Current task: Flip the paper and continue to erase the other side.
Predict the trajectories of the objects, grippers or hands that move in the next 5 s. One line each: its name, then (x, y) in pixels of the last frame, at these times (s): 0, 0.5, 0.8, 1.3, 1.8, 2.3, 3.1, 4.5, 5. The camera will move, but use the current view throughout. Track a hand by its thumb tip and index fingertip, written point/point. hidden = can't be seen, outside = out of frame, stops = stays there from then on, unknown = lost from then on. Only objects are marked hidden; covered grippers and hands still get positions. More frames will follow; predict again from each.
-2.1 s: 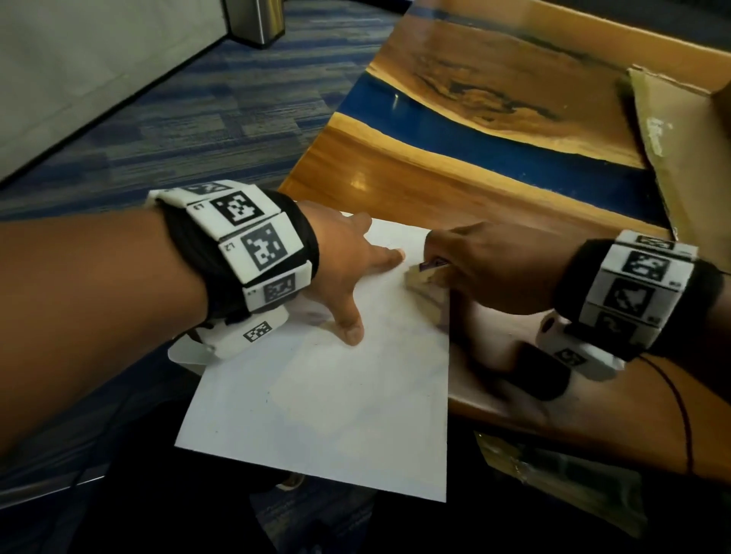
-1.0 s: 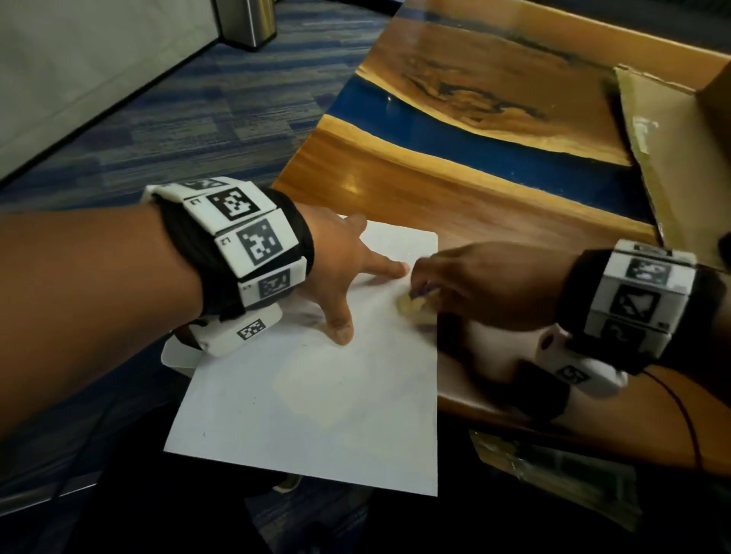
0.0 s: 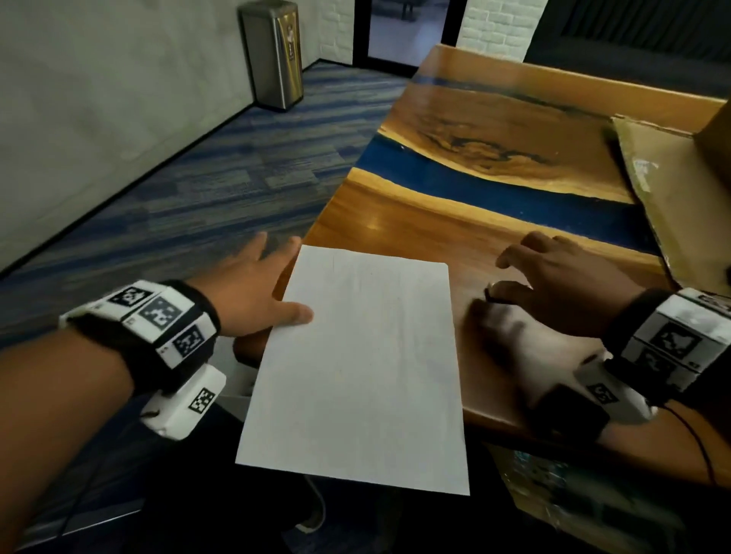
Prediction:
white sheet of paper: (363, 354) (325, 282) (339, 215) (353, 178) (365, 243) (343, 309) (340, 372) (346, 381) (326, 382)
white eraser with blue sleeve: (493, 294) (501, 296) (506, 297) (515, 300) (515, 300) (503, 285) (429, 271) (422, 269) (425, 276)
left hand: (317, 311)/(297, 236) (261, 232)/(233, 252) (253, 175)/(256, 191) (275, 182)/(283, 170) (274, 262)/(275, 225) (321, 282)/(319, 236) (400, 337)/(406, 271) (393, 330)/(410, 269) (382, 327)/(408, 268)
right hand: (489, 287)/(496, 265) (412, 282)/(422, 291) (419, 193)/(411, 200) (425, 173)/(416, 182) (468, 197)/(459, 210) (499, 291)/(497, 276) (429, 281)/(426, 268) (415, 276)/(416, 276) (421, 283)/(414, 281)

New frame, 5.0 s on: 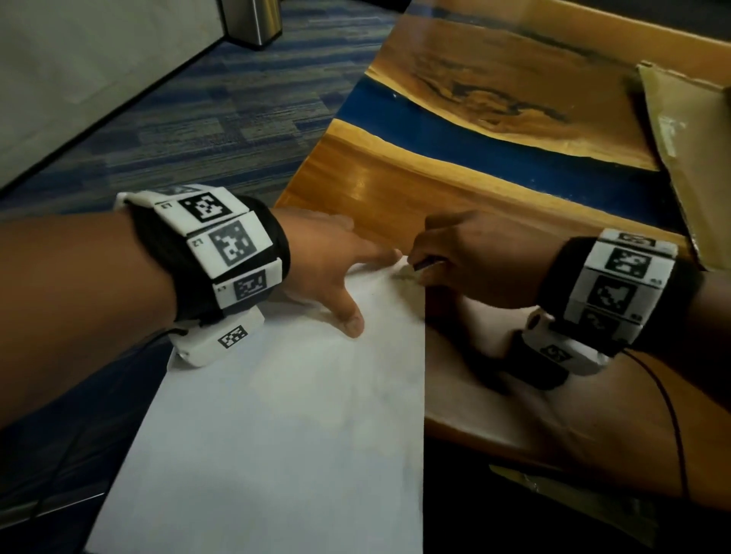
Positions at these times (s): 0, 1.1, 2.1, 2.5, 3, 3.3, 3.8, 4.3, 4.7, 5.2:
white sheet of paper: (297, 394) (283, 382) (283, 382) (285, 384) (301, 389) (362, 384) (428, 401) (435, 383) stops
white eraser with blue sleeve: (420, 266) (406, 296) (420, 288) (427, 277) (416, 306) (438, 293) (414, 261) (380, 309) (397, 269) (386, 288)
left hand: (366, 328)/(399, 251) (377, 356)/(405, 260) (370, 355)/(400, 258) (369, 357)/(404, 259) (392, 360)/(393, 257) (353, 344)/(362, 263) (340, 326)/(386, 259) (328, 347)/(377, 257) (323, 349)/(378, 256) (319, 348)/(378, 257)
right hand: (415, 274)/(406, 269) (405, 300)/(390, 292) (421, 296)/(400, 286) (429, 286)/(410, 272) (423, 306)/(404, 295) (441, 296)/(415, 285) (416, 264)/(404, 255) (384, 311)/(386, 302) (394, 274)/(399, 267) (385, 292)/(385, 286)

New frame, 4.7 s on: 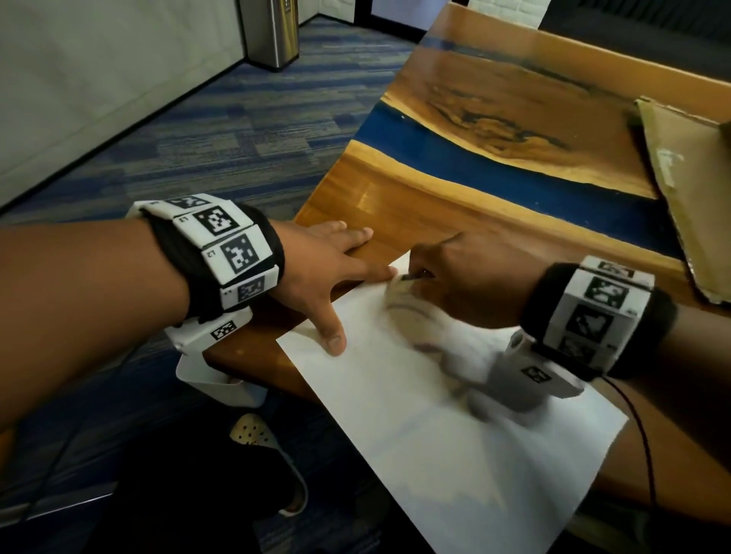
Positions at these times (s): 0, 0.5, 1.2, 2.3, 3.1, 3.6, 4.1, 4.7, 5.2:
white sheet of paper: (445, 388) (443, 390) (420, 397) (414, 396) (414, 403) (449, 376) (443, 374) (459, 359) (460, 361)
white eraser with blue sleeve: (411, 279) (401, 297) (429, 279) (403, 322) (404, 287) (437, 274) (410, 306) (380, 339) (412, 276)
left hand: (338, 352)/(392, 268) (335, 350)/(392, 269) (321, 335)/(396, 270) (331, 350)/(395, 264) (329, 350)/(391, 266) (342, 355)/(373, 265) (345, 377)/(366, 259) (374, 366)/(368, 257) (370, 365)/(369, 258)
right hand: (407, 284)/(411, 278) (399, 301)/(398, 295) (430, 284)/(426, 281) (410, 325)/(403, 319) (400, 296)/(398, 292) (438, 275)/(438, 272) (411, 312)/(417, 309) (381, 350)/(384, 341) (409, 282)/(417, 281)

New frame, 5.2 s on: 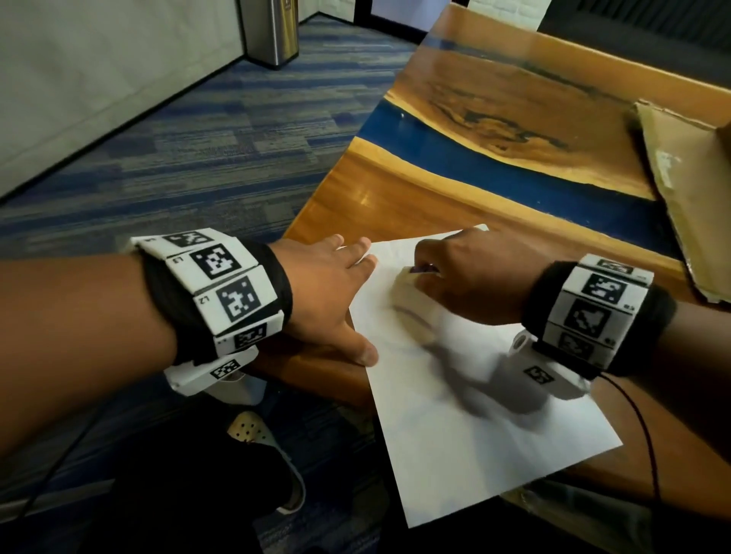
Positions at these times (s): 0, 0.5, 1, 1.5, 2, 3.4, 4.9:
white sheet of paper: (466, 356) (465, 361) (466, 380) (473, 391) (476, 388) (482, 374) (480, 373)
white eraser with blue sleeve: (418, 272) (395, 313) (436, 266) (440, 273) (428, 275) (430, 286) (418, 275)
left hand: (377, 360)/(375, 254) (376, 363)/(381, 256) (372, 374)/(383, 263) (378, 337)/(400, 261) (379, 346)/(414, 253) (369, 340)/(406, 265) (360, 342)/(404, 261)
right hand: (415, 278)/(422, 277) (397, 317)/(399, 314) (434, 271)/(436, 274) (444, 279)/(436, 273) (427, 283)/(427, 281) (431, 290)/(428, 283) (416, 282)/(420, 277)

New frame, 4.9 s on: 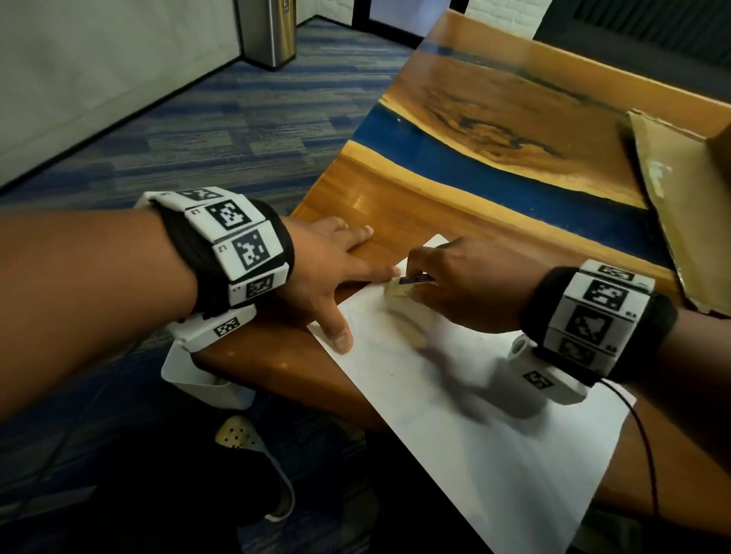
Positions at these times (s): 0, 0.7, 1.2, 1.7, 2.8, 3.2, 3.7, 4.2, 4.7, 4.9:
white sheet of paper: (471, 383) (489, 365) (478, 329) (475, 330) (480, 330) (478, 333) (479, 327) (469, 339) (470, 354) (466, 366)
white eraser with blue sleeve: (409, 282) (429, 284) (419, 272) (401, 277) (399, 285) (388, 322) (382, 332) (410, 291) (378, 289) (358, 319)
left hand: (349, 350)/(396, 267) (341, 333)/(381, 281) (351, 341)/(381, 282) (350, 340)/(384, 261) (348, 341)/(385, 261) (350, 340)/(394, 266) (348, 342)/(395, 269) (351, 342)/(386, 253) (349, 352)/(387, 261) (345, 356)/(391, 263)
right hand: (407, 289)/(411, 284) (430, 288)/(432, 284) (418, 276)/(418, 268) (397, 284)/(401, 277) (400, 288)/(390, 277) (397, 321)/(375, 313) (394, 331)/(374, 322) (409, 296)/(405, 289) (376, 298)/(364, 285) (361, 329)/(351, 315)

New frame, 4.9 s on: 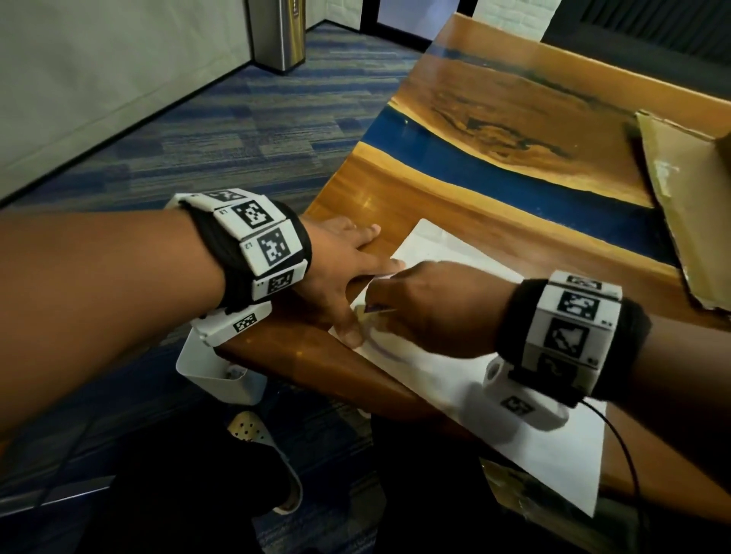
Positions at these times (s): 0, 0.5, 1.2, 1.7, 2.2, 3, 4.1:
white sheet of paper: (474, 356) (475, 366) (473, 370) (471, 370) (467, 374) (452, 384) (331, 359)
white eraser with blue sleeve: (370, 311) (442, 273) (434, 276) (372, 310) (411, 289) (400, 329) (459, 296)
left hand: (358, 346)/(401, 259) (345, 345)/(401, 263) (354, 338)/(402, 261) (351, 339)/(401, 261) (345, 337)/(400, 261) (366, 363)/(391, 264) (343, 337)/(379, 263)
right hand: (374, 319)/(364, 307) (442, 278)/(445, 276) (430, 281)/(436, 280) (373, 312)/(381, 307) (411, 295)/(417, 291) (402, 337)/(410, 328) (457, 300)/(461, 296)

